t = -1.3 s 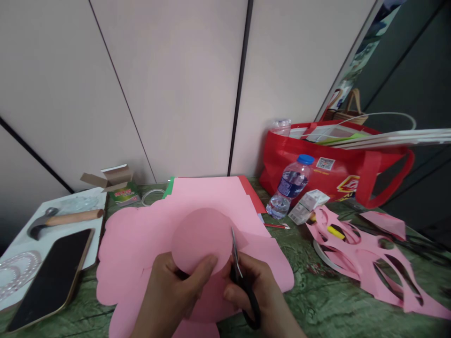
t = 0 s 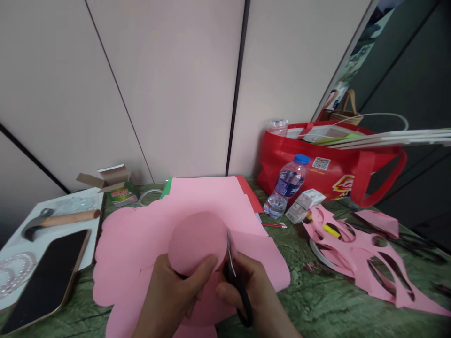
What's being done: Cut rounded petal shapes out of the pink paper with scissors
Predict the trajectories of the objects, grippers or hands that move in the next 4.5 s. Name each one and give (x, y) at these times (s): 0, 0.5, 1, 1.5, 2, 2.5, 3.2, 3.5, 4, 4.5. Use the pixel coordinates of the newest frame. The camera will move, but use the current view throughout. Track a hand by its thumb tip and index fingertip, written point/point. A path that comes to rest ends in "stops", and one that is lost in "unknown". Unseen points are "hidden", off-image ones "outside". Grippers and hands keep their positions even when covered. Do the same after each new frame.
black-handled scissors: (233, 273) (234, 272) (234, 271) (234, 271) (234, 272) (234, 271) (235, 269) (236, 269) (248, 257) (258, 252)
round pink paper petal: (198, 243) (201, 244) (200, 244) (199, 242) (199, 236) (202, 243) (202, 240) (203, 239) (203, 236) (212, 239)
pink paper sheet with cut-out holes: (251, 253) (251, 253) (251, 253) (251, 253) (250, 252) (255, 252) (256, 252) (257, 251) (231, 260) (209, 284)
left hand: (213, 253)/(198, 298) (217, 255)/(204, 307) (217, 255)/(203, 306) (215, 253)/(199, 307) (210, 248)/(200, 298) (215, 256)/(201, 307) (213, 254)/(201, 299) (212, 252)/(200, 297) (213, 251)/(196, 296) (218, 255)/(204, 297)
right hand: (214, 295)/(219, 278) (215, 291)/(222, 271) (216, 291)/(221, 271) (215, 291)/(220, 274) (211, 289)/(221, 274) (210, 285)/(226, 235) (213, 282)/(222, 244) (215, 279)/(223, 246) (229, 251)/(232, 239) (235, 248)/(241, 238)

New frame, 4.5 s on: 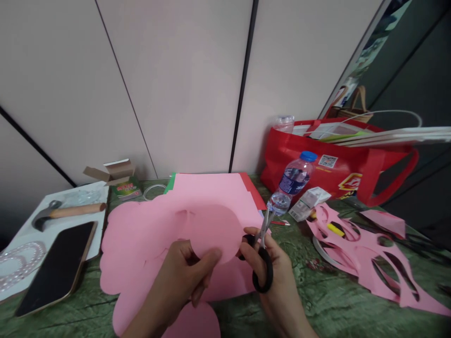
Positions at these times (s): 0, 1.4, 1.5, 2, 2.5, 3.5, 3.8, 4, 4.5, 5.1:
black-handled scissors: (261, 246) (249, 260) (252, 258) (237, 266) (238, 267) (238, 266) (238, 265) (238, 265) (237, 266) (255, 256)
round pink paper petal: (216, 233) (214, 244) (216, 242) (204, 235) (206, 238) (206, 240) (205, 239) (205, 239) (203, 235) (211, 240)
left hand: (221, 248)/(208, 287) (212, 235)/(206, 264) (219, 239)/(219, 269) (208, 236)/(199, 276) (210, 238)/(201, 277) (212, 240)/(206, 275) (211, 238)/(203, 273) (211, 239)/(203, 272) (207, 236)/(199, 269) (213, 240)/(202, 273)
right hand: (239, 241)/(245, 233) (222, 261)/(230, 253) (223, 260)/(231, 253) (216, 277)/(222, 272) (216, 281)/(225, 272) (217, 275)/(224, 275) (217, 277)/(227, 276) (217, 276)/(227, 277) (217, 275)/(227, 278) (227, 257)/(235, 256)

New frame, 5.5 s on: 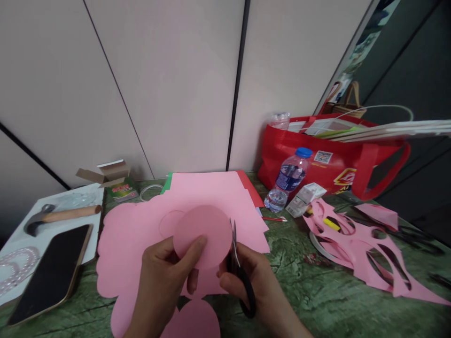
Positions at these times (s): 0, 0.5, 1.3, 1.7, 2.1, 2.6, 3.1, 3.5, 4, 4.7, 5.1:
black-handled scissors: (237, 265) (237, 266) (260, 251) (239, 264) (237, 266) (237, 267) (237, 268) (237, 267) (246, 259) (259, 238) (261, 237)
round pink paper petal: (202, 236) (204, 240) (212, 245) (201, 236) (204, 239) (204, 240) (204, 241) (204, 241) (186, 229) (169, 233) (171, 226)
pink paper sheet with cut-out holes: (211, 275) (211, 275) (211, 275) (211, 275) (211, 275) (211, 275) (211, 275) (211, 275) (211, 275) (211, 275) (213, 252)
left hand: (204, 238)/(196, 270) (206, 242)/(195, 274) (212, 245)/(200, 279) (202, 236)/(194, 270) (205, 241)/(196, 270) (206, 242)/(197, 272) (206, 242)/(197, 273) (206, 242)/(196, 274) (184, 228)/(175, 248) (185, 241)/(183, 230) (182, 246)/(177, 235)
right hand: (217, 282)/(224, 272) (214, 284)/(226, 274) (232, 251)/(238, 245) (217, 277)/(226, 269) (213, 287)/(225, 275) (213, 288)/(226, 276) (216, 292)/(224, 275) (212, 291)/(223, 276) (221, 261)/(229, 255) (246, 234)/(251, 223) (252, 237)/(253, 224)

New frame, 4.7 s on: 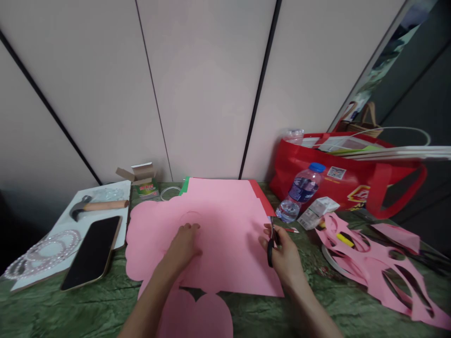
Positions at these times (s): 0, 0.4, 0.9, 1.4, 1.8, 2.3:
black-handled scissors: (272, 241) (274, 242) (270, 238) (275, 238) (280, 239) (241, 269)
pink paper sheet with cut-out holes: (231, 247) (231, 246) (232, 236) (221, 217) (212, 203) (186, 222)
left hand: (202, 238)/(200, 228) (199, 243)/(194, 232) (197, 246)/(188, 223) (190, 213)/(208, 214) (221, 228)/(214, 216) (205, 221)/(201, 216)

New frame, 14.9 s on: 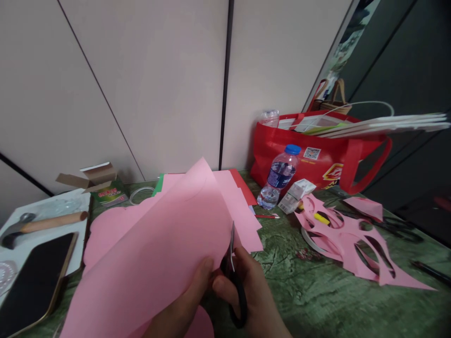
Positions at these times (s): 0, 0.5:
left hand: (205, 258)/(203, 263) (204, 258)/(213, 264)

